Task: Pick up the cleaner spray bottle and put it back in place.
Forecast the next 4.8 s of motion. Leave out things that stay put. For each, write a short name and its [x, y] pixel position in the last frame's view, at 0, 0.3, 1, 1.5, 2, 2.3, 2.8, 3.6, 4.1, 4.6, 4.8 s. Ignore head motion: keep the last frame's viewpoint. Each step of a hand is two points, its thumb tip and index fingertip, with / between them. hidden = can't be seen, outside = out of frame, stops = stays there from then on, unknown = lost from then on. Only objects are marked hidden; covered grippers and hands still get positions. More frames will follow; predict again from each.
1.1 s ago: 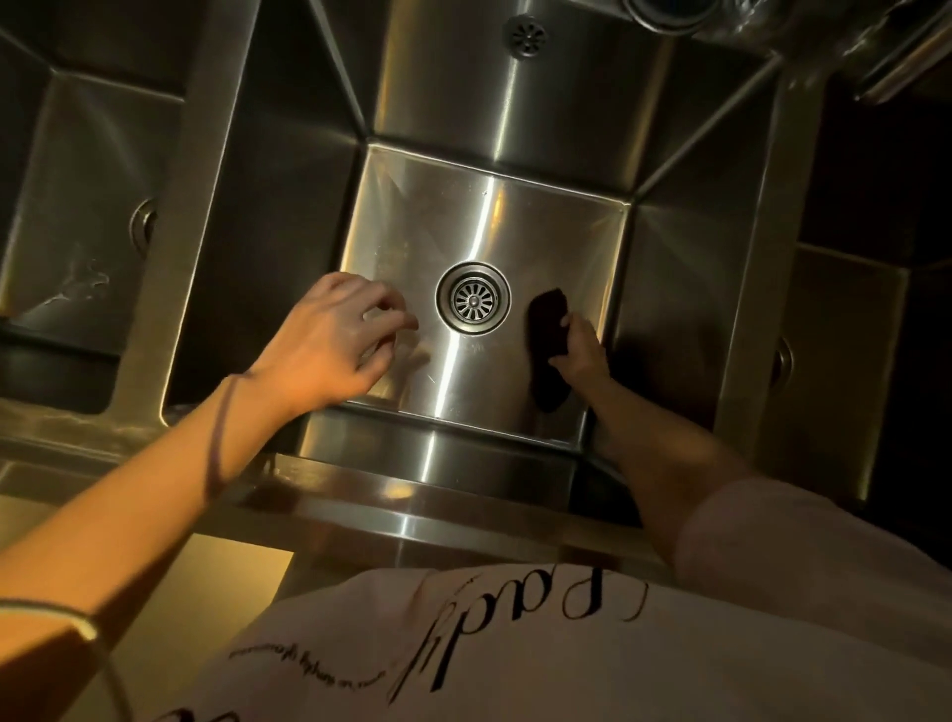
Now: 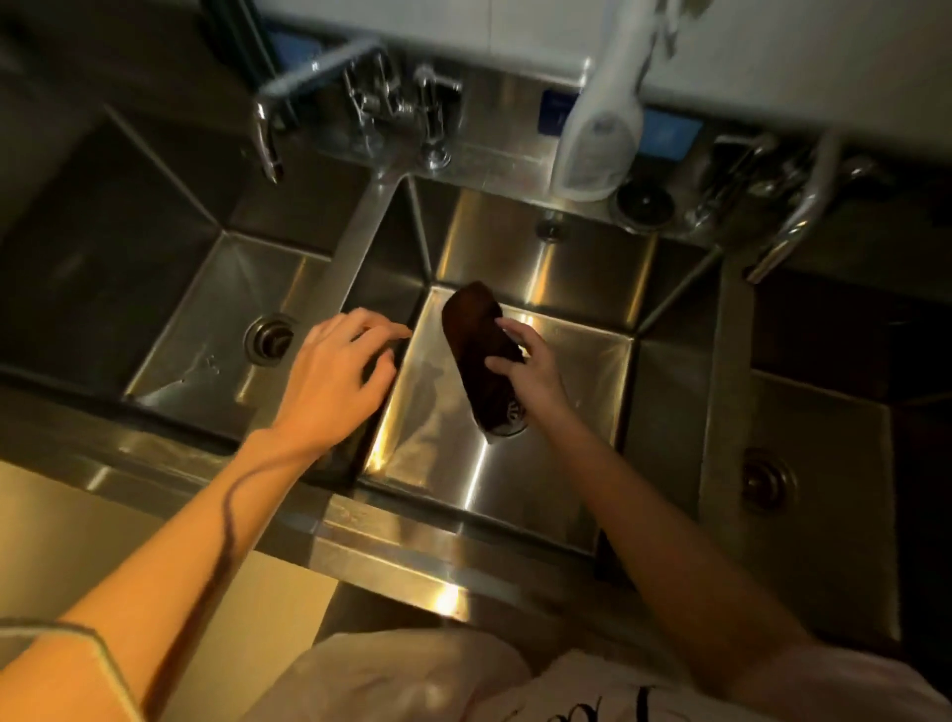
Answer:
dark brown rag: [480, 354] [554, 324] [633, 246] [636, 258] [515, 332] [273, 361] outside outside outside outside outside
white cleaner spray bottle: [607, 112] [607, 112] [618, 90] [609, 114] [435, 204] [191, 268] outside outside [55, 72] [162, 69] [175, 60]
left hand: [389, 352]/[406, 332] [487, 271]/[498, 244] [604, 159]/[606, 33] [620, 122]/[608, 76] [428, 246]/[396, 170] [137, 324]/[71, 262] outside outside outside outside outside
right hand: [486, 366]/[493, 322] [565, 333]/[596, 279] [644, 255]/[696, 211] [647, 264]/[704, 226] [526, 339]/[572, 274] [285, 364]/[307, 284] outside outside outside outside/[13, 80] outside/[8, 78]

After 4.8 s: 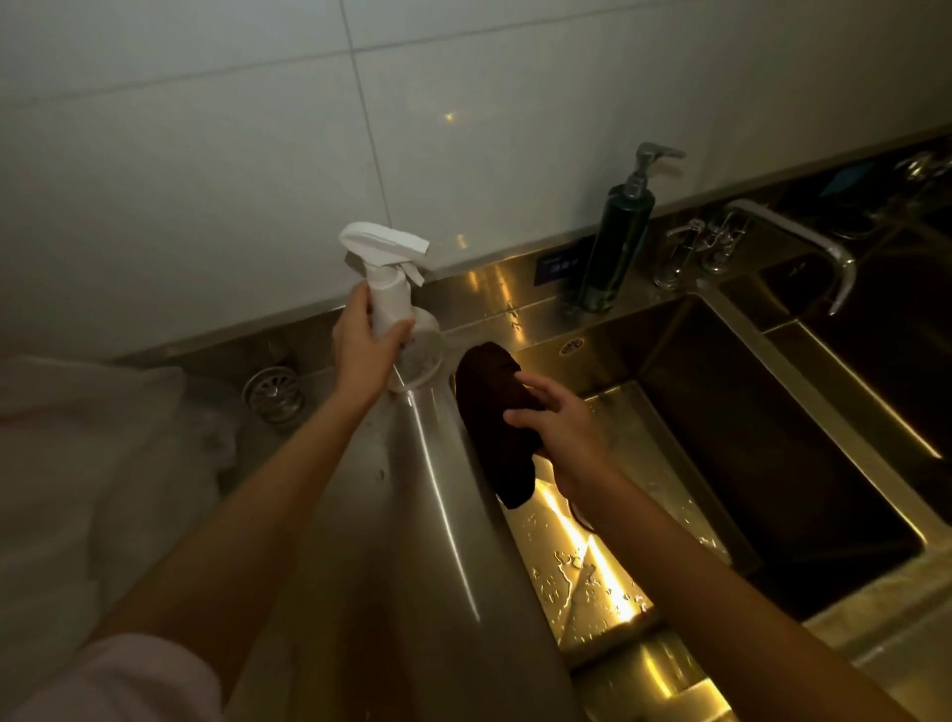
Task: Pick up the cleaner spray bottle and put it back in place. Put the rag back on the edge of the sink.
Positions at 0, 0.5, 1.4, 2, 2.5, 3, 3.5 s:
dark brown rag: [495, 421] [527, 437] [787, 607] [755, 603] [727, 622] outside outside
white cleaner spray bottle: [396, 308] [395, 299] [361, 288] stops
left hand: [412, 320]/[388, 286] [415, 349]/[351, 298] [763, 601]/[750, 561] [729, 585]/[722, 553] [689, 558]/[691, 545] outside outside
right hand: [507, 418]/[515, 373] [541, 441]/[547, 386] [811, 626]/[816, 520] [779, 570]/[774, 546] [769, 545]/[772, 535] outside outside

